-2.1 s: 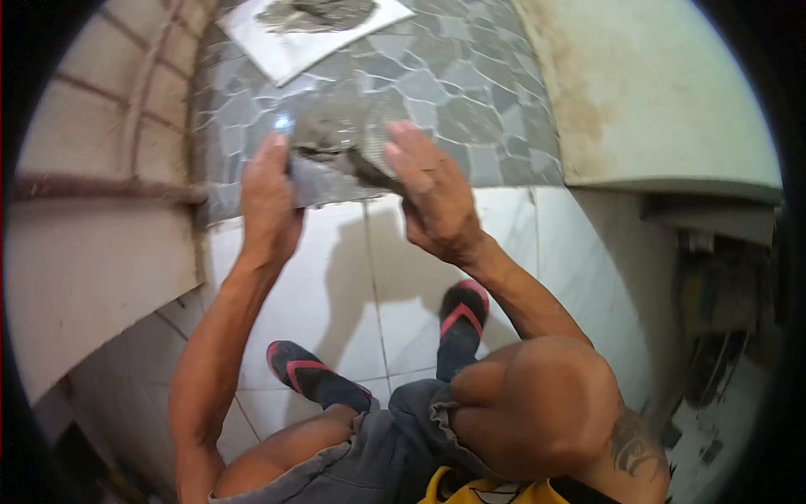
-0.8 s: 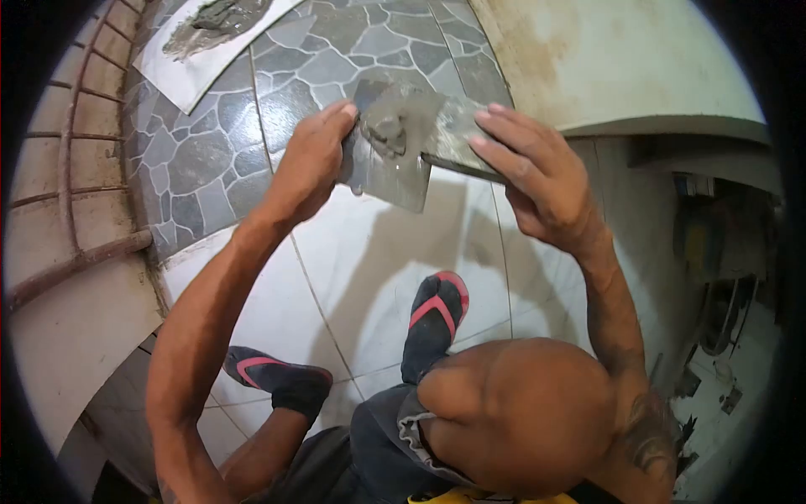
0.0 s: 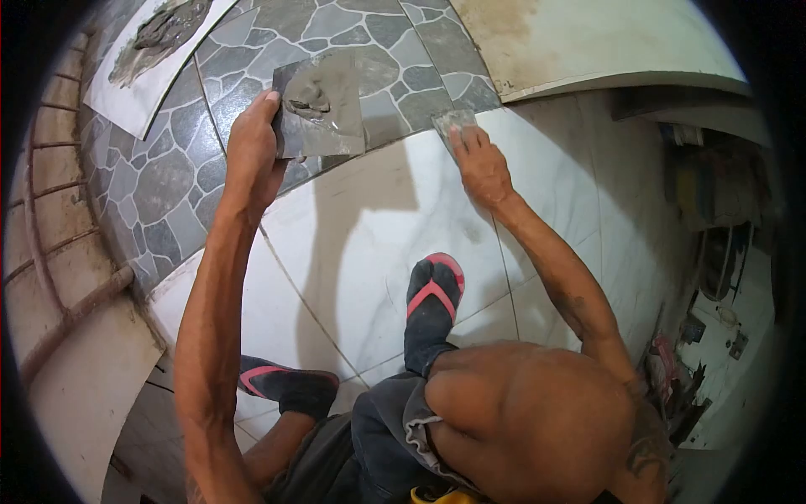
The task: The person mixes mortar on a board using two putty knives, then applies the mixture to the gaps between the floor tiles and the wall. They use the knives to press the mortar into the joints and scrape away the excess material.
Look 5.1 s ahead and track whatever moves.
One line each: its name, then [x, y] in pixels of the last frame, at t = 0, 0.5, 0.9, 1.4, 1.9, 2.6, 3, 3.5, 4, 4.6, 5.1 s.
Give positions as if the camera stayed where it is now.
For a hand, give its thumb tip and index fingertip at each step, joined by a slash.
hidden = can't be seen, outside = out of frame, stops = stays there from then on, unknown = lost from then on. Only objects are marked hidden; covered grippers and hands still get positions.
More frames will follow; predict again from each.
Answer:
wide metal putty knife loaded with mortar: [319, 106] [308, 94] [321, 87] [319, 93] [324, 89] [333, 89] [335, 85] [319, 84] [293, 87] [270, 85] [301, 114]
smaller mortar-smeared putty knife: [456, 129] [477, 133] [492, 120] [490, 116] [515, 119] [509, 123] [495, 117] [526, 115] [494, 112] [379, 134] [444, 105]
left hand: [277, 90]/[298, 92] [261, 88]/[285, 90] [272, 78]/[297, 77] [267, 85]/[290, 83] [272, 78]/[299, 76] [284, 73]/[307, 70] [280, 70]/[307, 69] [264, 73]/[290, 72] [244, 80]/[268, 79] [222, 78]/[245, 74] [254, 109]/[278, 107]
right hand: [470, 157]/[455, 132] [501, 155]/[487, 127] [513, 151]/[500, 122] [509, 147]/[498, 118] [529, 142]/[524, 122] [524, 145]/[520, 131] [508, 146]/[502, 123] [533, 127]/[541, 123] [488, 119]/[499, 116] [379, 151]/[391, 138] [466, 128]/[452, 102]

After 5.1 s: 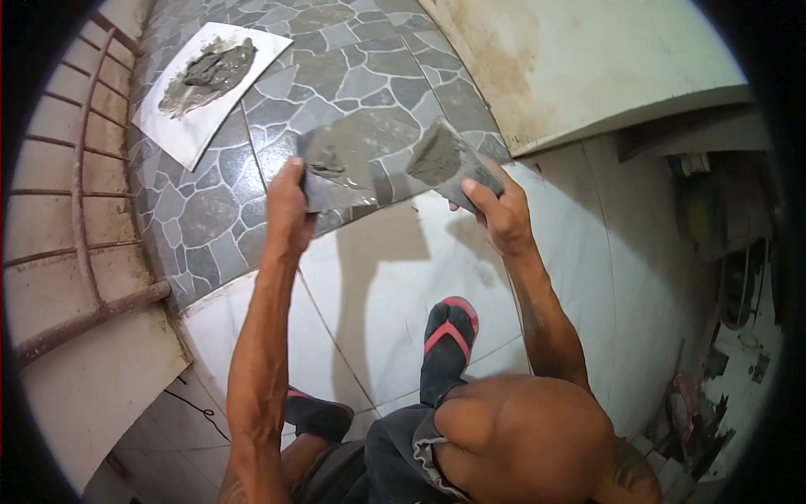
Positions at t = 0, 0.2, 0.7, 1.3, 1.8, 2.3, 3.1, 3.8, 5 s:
wide metal putty knife loaded with mortar: [338, 169] [366, 154] [378, 141] [388, 147] [371, 147] [350, 150] [296, 155] [294, 142] [295, 160]
smaller mortar-smeared putty knife: [451, 165] [455, 153] [432, 178] [538, 194] [523, 171] [506, 155] [482, 147] [378, 244] [505, 209]
left hand: [299, 161]/[319, 161] [326, 149]/[347, 143] [334, 126]/[355, 119] [345, 129]/[363, 118] [327, 128]/[346, 118] [304, 135]/[325, 129] [251, 145]/[272, 136] [252, 131]/[271, 123] [254, 155]/[271, 145]
right hand: [467, 183]/[458, 161] [467, 190]/[469, 149] [443, 215]/[443, 167] [538, 208]/[545, 190] [521, 180]/[526, 171] [507, 166]/[516, 159] [488, 155]/[488, 139] [392, 254]/[388, 239] [501, 211]/[477, 174]

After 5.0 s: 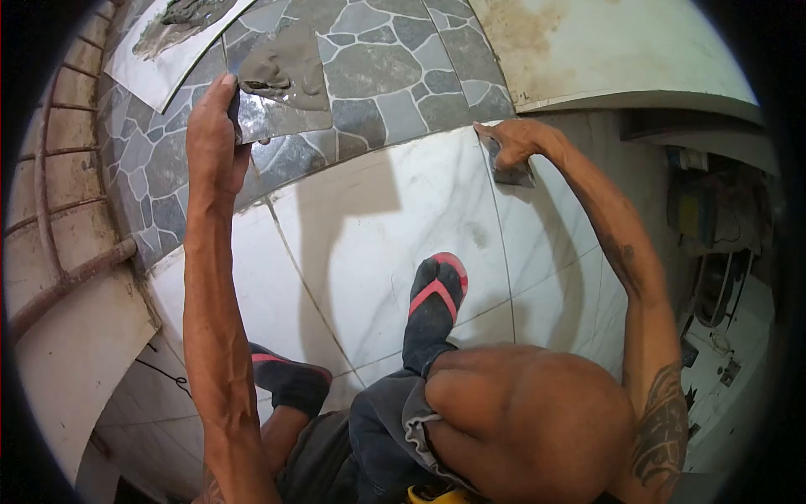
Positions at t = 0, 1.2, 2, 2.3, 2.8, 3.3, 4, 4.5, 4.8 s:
wide metal putty knife loaded with mortar: [280, 87] [271, 74] [132, 114] [127, 128] [166, 119] [178, 115] [289, 118] [293, 104] [240, 106]
smaller mortar-smeared putty knife: [509, 165] [501, 196] [473, 154] [447, 164] [445, 128] [463, 113] [425, 108] [457, 93] [467, 117]
left hand: [231, 79]/[252, 70] [220, 73]/[243, 65] [99, 138]/[110, 126] [97, 150]/[106, 139] [132, 132]/[142, 121] [141, 130]/[156, 118] [248, 112]/[271, 104] [250, 100]/[272, 95] [201, 107]/[221, 98]
right hand: [505, 167]/[480, 125] [502, 168]/[497, 168] [474, 115]/[472, 131] [451, 148]/[447, 136] [459, 128]/[449, 112] [472, 117]/[474, 101] [443, 127]/[443, 98] [469, 105]/[470, 87] [470, 119]/[482, 108]

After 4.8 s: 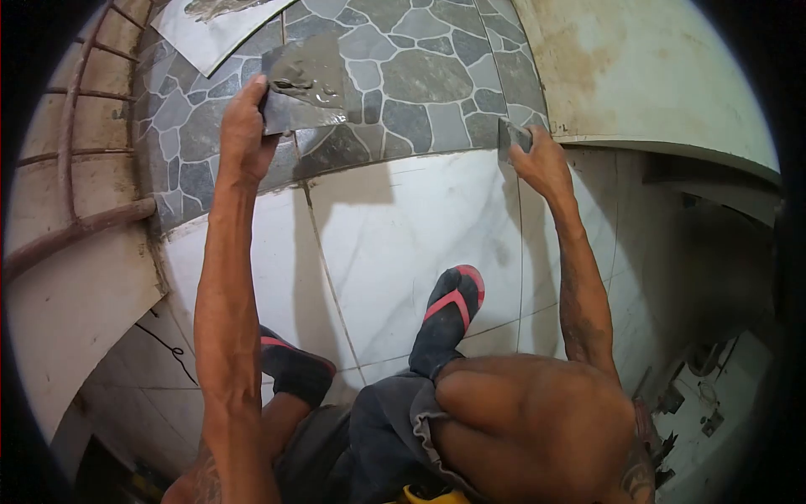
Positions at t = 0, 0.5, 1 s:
wide metal putty knife loaded with mortar: [304, 84] [273, 81] [236, 71]
smaller mortar-smeared putty knife: [513, 140] [428, 153] [330, 179]
left hand: [264, 76]/[285, 72] [234, 78]/[253, 72] [194, 76]/[214, 64]
right hand: [516, 143]/[527, 134] [430, 150]/[441, 135] [338, 177]/[347, 168]

